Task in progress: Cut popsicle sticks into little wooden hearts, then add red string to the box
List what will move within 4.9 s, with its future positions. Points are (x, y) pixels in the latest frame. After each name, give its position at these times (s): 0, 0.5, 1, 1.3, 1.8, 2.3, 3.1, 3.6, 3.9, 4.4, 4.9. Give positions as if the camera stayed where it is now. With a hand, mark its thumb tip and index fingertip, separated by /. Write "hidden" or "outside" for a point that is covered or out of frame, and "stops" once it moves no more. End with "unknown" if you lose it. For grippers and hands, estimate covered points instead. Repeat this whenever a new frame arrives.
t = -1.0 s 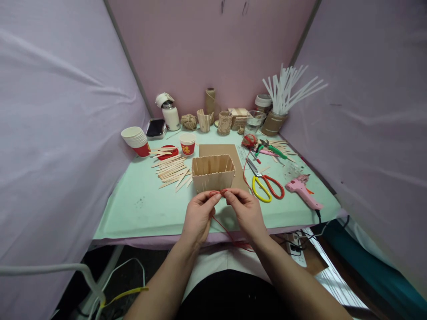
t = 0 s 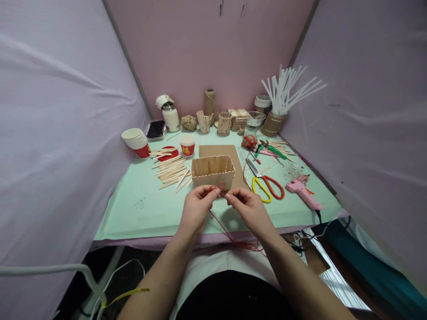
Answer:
left hand: (221, 188)/(219, 191) (224, 196)/(224, 196) (231, 195)/(229, 199) (235, 200)/(232, 206) (239, 215)/(236, 218) (224, 190)/(221, 194) (218, 187)/(215, 188) stops
right hand: (225, 194)/(227, 200) (229, 191)/(225, 188) (230, 188)/(230, 193) (232, 189)/(231, 193) (229, 205)/(230, 211) (228, 199)/(227, 202) (225, 201)/(226, 202) (225, 192)/(227, 193) (225, 193)/(226, 192) (222, 194)/(224, 194) (224, 196)/(226, 196)

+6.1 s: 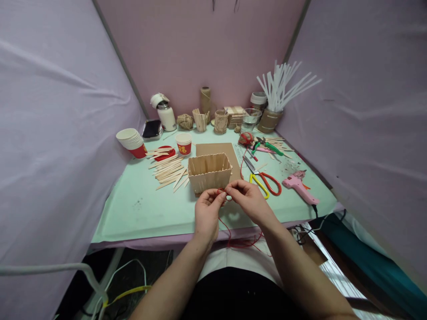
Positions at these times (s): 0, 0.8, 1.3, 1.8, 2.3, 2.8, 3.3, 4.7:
red string: (230, 238) (230, 238) (229, 238) (227, 238) (227, 237) (228, 238) (222, 242) (239, 241)
left hand: (227, 192)/(222, 192) (224, 190)/(219, 191) (216, 186)/(211, 187) (210, 182)/(208, 181) (212, 184)/(208, 181) (214, 194)/(206, 185) (213, 205)/(208, 186) (236, 169)/(229, 167)
right hand: (226, 188)/(226, 192) (228, 199)/(226, 199) (222, 189)/(221, 185) (218, 180)/(216, 181) (219, 180)/(218, 182) (230, 187)/(231, 184) (226, 195)/(223, 197) (236, 165)/(232, 166)

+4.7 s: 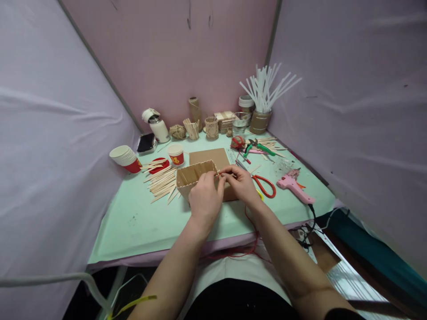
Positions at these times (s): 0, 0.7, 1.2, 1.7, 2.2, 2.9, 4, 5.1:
red string: (230, 252) (223, 263) (221, 258) (236, 257) (230, 257) (225, 261) stops
popsicle stick box: (196, 180) (212, 202) (209, 199) stops
pink hot glue gun: (293, 186) (293, 186) (293, 186) (292, 184) (296, 176) (265, 192) (253, 194) (253, 193)
left hand: (223, 178)/(217, 176) (214, 180)/(212, 189) (211, 181)/(210, 187) (209, 178)/(208, 181) (208, 183)/(206, 178) (207, 185)/(205, 178) stops
right hand: (223, 173)/(220, 174) (220, 181)/(214, 185) (227, 176)/(223, 177) (284, 186)/(295, 180) (292, 185)/(280, 182) (269, 202)/(249, 198) (258, 204)/(242, 205) (258, 204)/(243, 206)

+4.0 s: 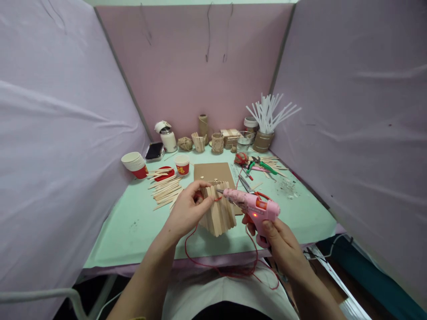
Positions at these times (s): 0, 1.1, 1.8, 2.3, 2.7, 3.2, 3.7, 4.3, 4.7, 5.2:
right hand: (261, 219)/(245, 219) (261, 219)/(246, 221) (261, 219)/(247, 223) (263, 219)/(249, 223) (263, 219)/(250, 223) (264, 222)/(251, 223) (263, 223)/(251, 222) (264, 223)/(254, 226) (264, 224)/(256, 230) (264, 225)/(257, 230)

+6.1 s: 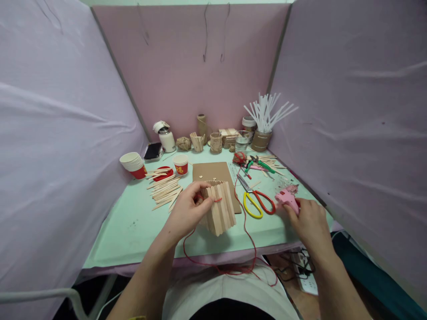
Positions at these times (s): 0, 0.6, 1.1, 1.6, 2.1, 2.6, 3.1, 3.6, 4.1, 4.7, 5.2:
pink hot glue gun: (290, 201) (289, 211) stops
left hand: (213, 197)/(212, 190) (215, 197)/(214, 190) (219, 198)/(216, 194) (217, 193)/(215, 198) (216, 193)/(215, 198) stops
right hand: (284, 202)/(291, 200) (232, 200)/(227, 199) (228, 195)/(225, 196) (228, 193)/(222, 194) (225, 194)/(221, 195) (226, 193)/(229, 182) stops

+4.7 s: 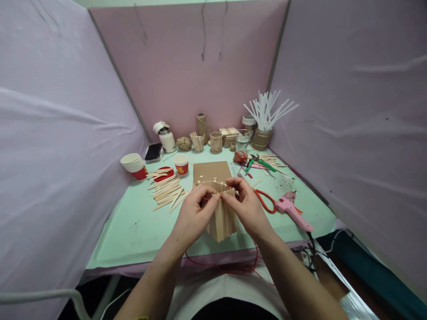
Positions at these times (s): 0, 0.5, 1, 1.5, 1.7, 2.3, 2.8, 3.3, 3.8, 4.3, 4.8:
red string: (225, 270) (226, 270) (225, 271) (225, 270) (226, 270) (230, 270) (232, 268) (245, 267) (255, 269) (249, 270) (246, 271)
popsicle stick box: (218, 212) (219, 211) (222, 209) (222, 205) (222, 203) (221, 198) (215, 189) (218, 188) stops
pink hot glue gun: (291, 210) (291, 210) (291, 210) (291, 210) (291, 210) (291, 210) (291, 210) (292, 207) (302, 209) (261, 228) (253, 225)
left hand: (217, 194)/(218, 200) (218, 194)/(218, 201) (222, 193)/(222, 197) (215, 191)/(219, 185) (212, 192)/(218, 185) (222, 190)/(226, 184) (222, 190)/(227, 189) (228, 196)/(229, 191) (232, 198)/(232, 191) stops
right hand: (223, 192)/(227, 182) (224, 192)/(228, 181) (214, 222)/(244, 186) (224, 213)/(247, 185) (226, 213)/(247, 185) (232, 204)/(243, 179) (230, 201)/(235, 177) (285, 210)/(296, 205) (298, 220)/(288, 214) (263, 240)/(257, 228) (254, 238)/(251, 227)

